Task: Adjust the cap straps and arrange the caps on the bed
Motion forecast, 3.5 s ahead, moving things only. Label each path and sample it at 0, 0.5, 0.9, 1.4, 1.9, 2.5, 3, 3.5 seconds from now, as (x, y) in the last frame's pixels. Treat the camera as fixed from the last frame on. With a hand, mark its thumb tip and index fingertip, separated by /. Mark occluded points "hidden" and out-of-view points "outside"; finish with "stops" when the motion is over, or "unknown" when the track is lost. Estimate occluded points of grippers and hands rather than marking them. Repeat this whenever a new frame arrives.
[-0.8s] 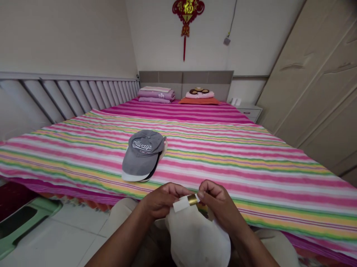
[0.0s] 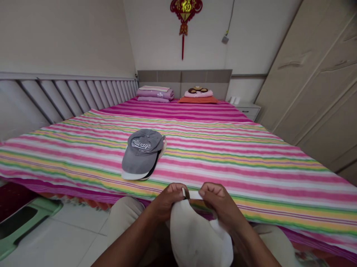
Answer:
white cap with black GK logo: (200, 234) (198, 231) (206, 211) (181, 185) (141, 149) stops
left hand: (186, 196)/(187, 197) (187, 183)/(186, 189) (178, 202)/(183, 199) (148, 182)/(154, 173) (124, 155)/(126, 150) (123, 156)/(118, 153) (146, 162)/(132, 147) (135, 168)/(124, 158)
right hand: (200, 187)/(207, 198) (199, 208)/(202, 205) (222, 175)/(220, 177) (239, 179)/(239, 180) (239, 185)/(240, 184) (238, 186)/(239, 185) (237, 185)/(238, 185) (229, 189)/(228, 190)

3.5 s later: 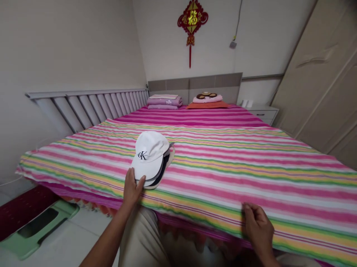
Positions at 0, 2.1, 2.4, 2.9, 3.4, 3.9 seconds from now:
left hand: (144, 176)/(133, 166) (189, 211)/(187, 222) (183, 167)/(185, 184) (183, 168)/(177, 184) (151, 174)/(152, 178) (131, 176)/(131, 178)
right hand: (245, 205)/(244, 205) (203, 208)/(208, 223) (221, 172)/(215, 191) (230, 169)/(217, 184) (203, 189)/(205, 181) (200, 207)/(195, 210)

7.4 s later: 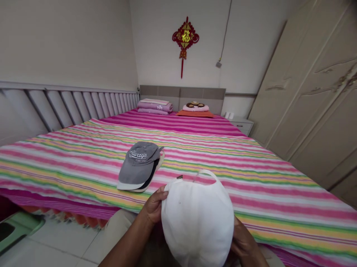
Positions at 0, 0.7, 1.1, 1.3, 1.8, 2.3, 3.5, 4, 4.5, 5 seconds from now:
white cap with black GK logo: (197, 221) (194, 235) (183, 242) (183, 246) (183, 250) (182, 250) (186, 252) (184, 252) (185, 255) (184, 257)
left hand: (168, 194)/(173, 192) (176, 194)/(177, 192) (182, 198)/(180, 198) (181, 199)/(180, 201) (181, 205)/(183, 202) (182, 207)/(183, 200) (187, 217)/(188, 205) (186, 218)/(189, 204) (189, 217)/(190, 207) (184, 215)/(185, 206)
right hand: (222, 228)/(213, 213) (231, 219)/(223, 220) (221, 212)/(213, 221) (213, 210)/(208, 213) (201, 208)/(206, 217) (199, 210)/(205, 220) (199, 210)/(203, 220) (195, 211)/(199, 222) (196, 211)/(199, 220) (196, 214)/(198, 223)

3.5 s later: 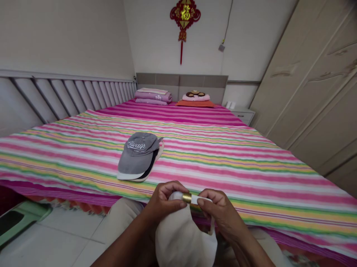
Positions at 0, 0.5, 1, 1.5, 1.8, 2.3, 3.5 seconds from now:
left hand: (185, 205)/(187, 193) (185, 205)/(188, 193) (187, 205)/(189, 195) (183, 203)/(184, 194) (186, 206)/(187, 197) (185, 206)/(186, 196) (175, 188)/(174, 190)
right hand: (198, 198)/(202, 207) (194, 199)/(198, 209) (195, 199)/(198, 207) (195, 202)/(197, 210) (191, 200)/(195, 209) (191, 199)/(192, 202) (202, 192)/(204, 198)

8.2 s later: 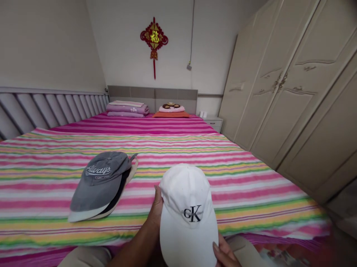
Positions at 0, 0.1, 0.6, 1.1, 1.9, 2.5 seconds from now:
white cap with black GK logo: (189, 214) (195, 208) (231, 171) (234, 170) (237, 171) (236, 163)
left hand: (161, 185)/(188, 186) (166, 183)/(186, 181) (182, 196)/(188, 198) stops
right hand: (215, 238)/(208, 219) (220, 231)/(215, 213) (248, 187)/(248, 179) (248, 182)/(250, 179) (256, 192)/(259, 194) (245, 181)/(246, 180)

